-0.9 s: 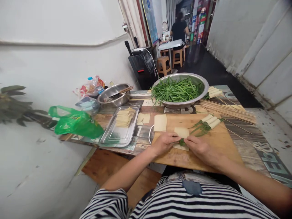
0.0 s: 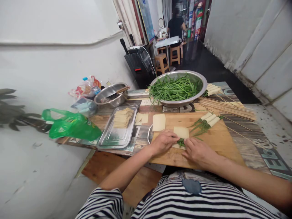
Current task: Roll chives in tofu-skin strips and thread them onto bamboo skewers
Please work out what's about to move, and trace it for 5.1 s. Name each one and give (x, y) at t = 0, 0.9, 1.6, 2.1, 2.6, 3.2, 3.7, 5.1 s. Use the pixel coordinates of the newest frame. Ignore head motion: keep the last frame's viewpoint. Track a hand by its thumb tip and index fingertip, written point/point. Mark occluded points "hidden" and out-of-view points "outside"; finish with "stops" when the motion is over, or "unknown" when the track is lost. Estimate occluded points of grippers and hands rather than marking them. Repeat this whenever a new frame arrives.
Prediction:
right hand: (184, 149)/(185, 147) (186, 144)/(187, 146) (186, 147)/(178, 142) (182, 141)/(182, 143) (184, 144)/(180, 141) (180, 140)/(182, 142) (180, 138)/(182, 142) (181, 137)/(182, 138)

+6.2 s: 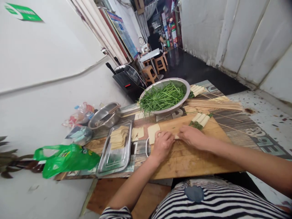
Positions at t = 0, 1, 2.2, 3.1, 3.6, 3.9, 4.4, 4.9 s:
tofu-skin sheet: (176, 137) (179, 132) stops
bamboo skewer with tofu-chive rolls: (200, 119) (201, 119) (191, 143) (190, 141) (188, 140) (184, 137) stops
left hand: (176, 139)/(176, 137) (177, 134)/(177, 134) (177, 133)/(176, 135) (178, 133)/(178, 135) (178, 133)/(178, 136) (178, 132)/(177, 138) (181, 133)/(178, 131) (181, 137)/(179, 129)
right hand: (178, 136)/(183, 139) (217, 123)/(217, 125) (211, 151)/(206, 149) (208, 148)/(207, 151) (207, 146)/(207, 152) (203, 143)/(200, 149) (202, 142)/(200, 145) (205, 146)/(201, 150)

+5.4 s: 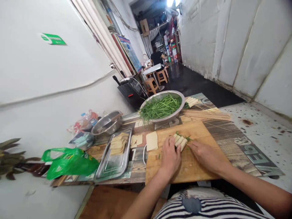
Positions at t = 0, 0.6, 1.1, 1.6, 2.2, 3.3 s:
tofu-skin sheet: (175, 137) (181, 131) stops
bamboo skewer with tofu-chive rolls: (180, 142) (187, 134) stops
bamboo skewer: hidden hidden (217, 123) (211, 151) (210, 151) (206, 148)
left hand: (179, 146)/(176, 137) (188, 142)/(186, 134) (189, 142)/(187, 135) (189, 141)/(189, 138) stops
right hand: (194, 148)/(189, 148) (210, 123)/(212, 125) (224, 130)/(226, 133) (240, 171)/(226, 161) (243, 171)/(226, 161) (236, 165)/(220, 155)

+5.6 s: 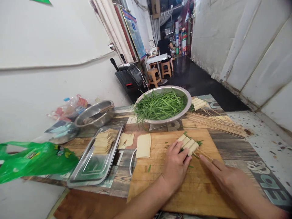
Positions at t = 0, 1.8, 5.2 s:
tofu-skin sheet: (181, 139) (181, 141) (212, 114)
bamboo skewer with tofu-chive rolls: (189, 145) (190, 145) (224, 123)
bamboo skewer: (196, 155) (201, 151) (231, 133)
left hand: (190, 156)/(192, 149) (176, 145)/(181, 147) (154, 174)/(157, 167)
right hand: (224, 173)/(200, 158) (217, 155)/(203, 152) (240, 136)/(240, 141)

